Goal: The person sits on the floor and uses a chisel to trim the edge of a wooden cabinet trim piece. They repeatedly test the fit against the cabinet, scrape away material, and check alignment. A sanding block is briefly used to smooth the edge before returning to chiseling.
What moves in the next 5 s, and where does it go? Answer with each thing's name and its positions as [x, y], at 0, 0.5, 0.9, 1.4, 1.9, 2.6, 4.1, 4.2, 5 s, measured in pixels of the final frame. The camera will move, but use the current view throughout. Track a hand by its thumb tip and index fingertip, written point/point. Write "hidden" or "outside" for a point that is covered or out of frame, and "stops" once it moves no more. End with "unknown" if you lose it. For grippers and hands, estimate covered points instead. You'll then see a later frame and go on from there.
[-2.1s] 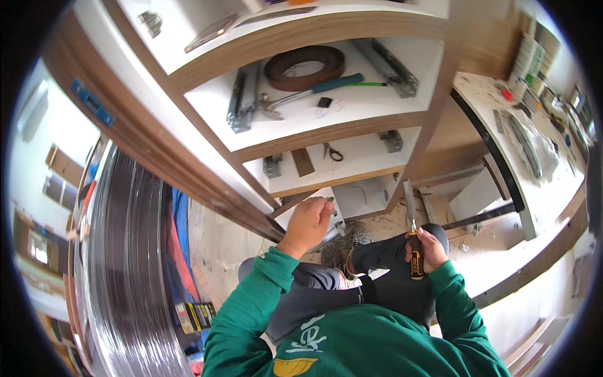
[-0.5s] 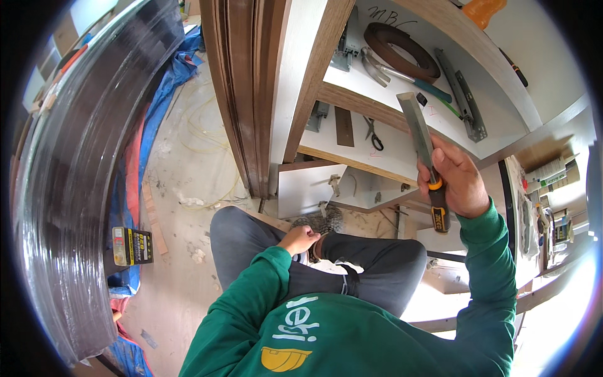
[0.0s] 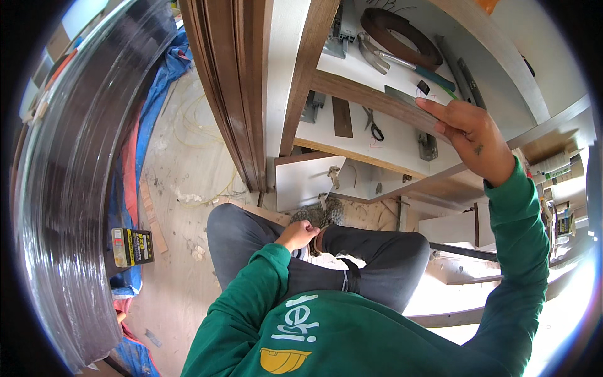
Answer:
chisel with black and yellow handle: [447, 113] [456, 115] [439, 104] [440, 102] [437, 100] [438, 102] [423, 93] stops
right hand: [444, 127]/[422, 100] [445, 119]/[424, 99] [425, 106]/[399, 88] [422, 104]/[401, 88] [417, 101]/[393, 83] [414, 101]/[390, 82] [401, 97]/[384, 79] [401, 97]/[384, 79] [400, 93]/[374, 75]

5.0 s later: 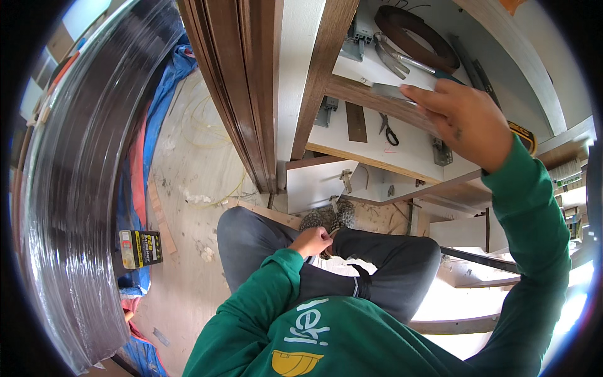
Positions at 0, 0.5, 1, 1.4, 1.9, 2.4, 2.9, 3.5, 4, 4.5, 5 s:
chisel with black and yellow handle: [454, 111] [449, 108] [467, 125] [468, 200] [480, 202] [483, 184] [460, 163] [462, 121] [461, 116] [457, 113] [450, 112]
left hand: [332, 241]/[325, 242] [332, 241]/[325, 242] [330, 230]/[323, 233] [397, 182]/[399, 186] [367, 178]/[374, 139] [383, 131]/[390, 106] [428, 122]/[431, 156] [414, 94]/[427, 121] [414, 92]/[427, 116] [406, 88]/[419, 110] [400, 84]/[412, 109]
right hand: [429, 107]/[402, 86] [424, 107]/[398, 85] [448, 123]/[432, 95] [461, 209]/[449, 175] [476, 216]/[475, 180] [485, 198]/[477, 170] [466, 177]/[450, 130] [490, 145]/[484, 116] [490, 133]/[488, 111] [486, 131]/[482, 106] [479, 130]/[475, 109]

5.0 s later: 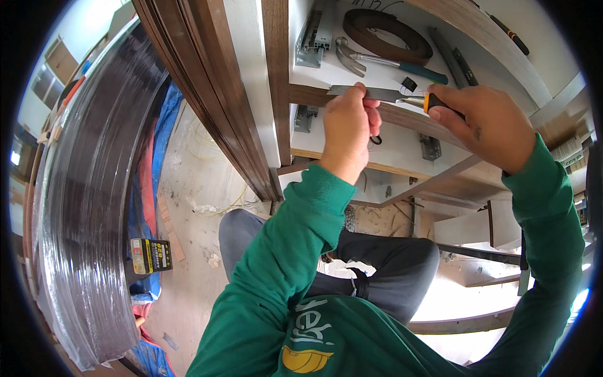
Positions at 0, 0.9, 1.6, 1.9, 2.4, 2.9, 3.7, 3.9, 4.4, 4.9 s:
chisel with black and yellow handle: [411, 100] [408, 101] [396, 98] [393, 98] [397, 100] [387, 96] [378, 92] stops
left hand: [359, 82]/[373, 105] [368, 85]/[385, 109] [358, 83]/[375, 107] [351, 82]/[368, 105] [349, 80]/[366, 103] [347, 79]/[360, 100] [338, 78]/[352, 100] [341, 79]/[353, 100] [336, 77]/[348, 96] [332, 76]/[344, 96]
right hand: [441, 112]/[438, 93] [435, 114]/[431, 89] [428, 113]/[430, 96] [424, 114]/[424, 88] [420, 113]/[419, 90] [415, 108]/[415, 86] [409, 107]/[412, 89] [406, 106]/[414, 95] [404, 103]/[414, 94] [401, 101]/[414, 102]

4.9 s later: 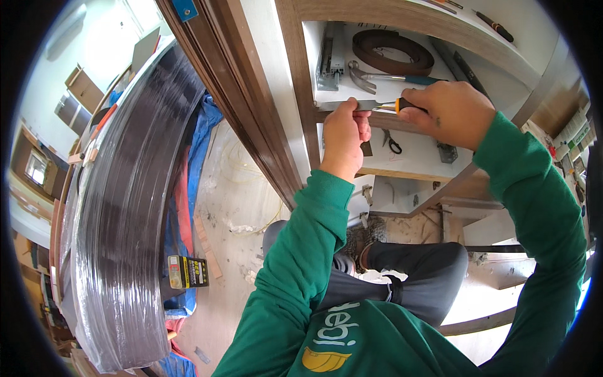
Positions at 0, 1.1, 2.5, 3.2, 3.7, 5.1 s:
chisel with black and yellow handle: [388, 106] [414, 233] [404, 244] [422, 146] [396, 107] [388, 98]
left hand: [348, 97]/[360, 113] [309, 108]/[308, 104] [323, 137]/[327, 109] [339, 221]/[338, 223] [350, 109]/[374, 126] [352, 97]/[375, 114]
right hand: [405, 110]/[418, 109] [423, 241]/[411, 247] [412, 248]/[399, 251] [430, 160]/[417, 132] [422, 110]/[386, 98] [408, 99]/[375, 91]

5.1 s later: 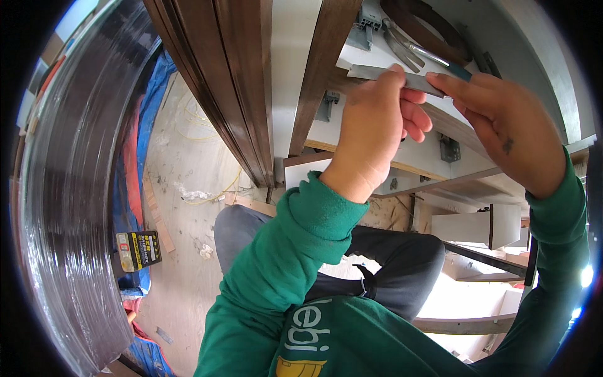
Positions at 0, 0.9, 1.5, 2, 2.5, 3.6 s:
chisel with black and yellow handle: [450, 92] [445, 89] [444, 89] [441, 86] [443, 93] [393, 244]
left hand: [397, 69]/[419, 102] [401, 69]/[424, 101] [399, 69]/[421, 102] [395, 65]/[416, 96] [396, 74]/[412, 109] [311, 68]/[319, 62]
right hand: [475, 105]/[438, 76] [470, 105]/[433, 74] [471, 104]/[435, 74] [464, 99]/[428, 69] [464, 107]/[433, 77] [398, 238]/[389, 235]

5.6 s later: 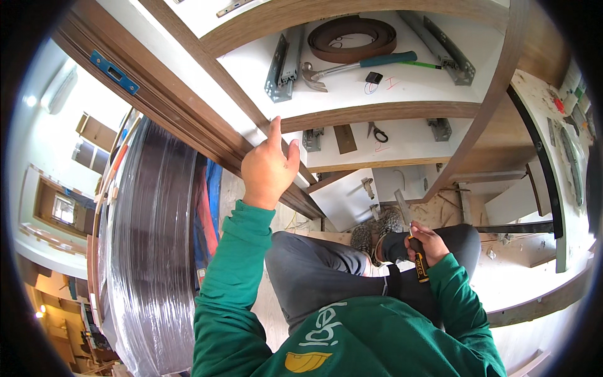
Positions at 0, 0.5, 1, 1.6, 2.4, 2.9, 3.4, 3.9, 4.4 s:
chisel with black and yellow handle: [413, 236] [413, 237] [407, 236] [408, 236] [408, 237] [409, 237] [420, 230] [388, 59] [350, 58]
left hand: [294, 143]/[277, 117] [342, 147]/[335, 136] outside outside outside unknown
right hand: [415, 228]/[409, 226] [414, 230]/[408, 226] [406, 231]/[404, 223] [406, 231]/[404, 224] [406, 230]/[404, 224] [407, 230]/[403, 224] [419, 230]/[410, 235] [396, 71]/[398, 63] [348, 65]/[356, 61]

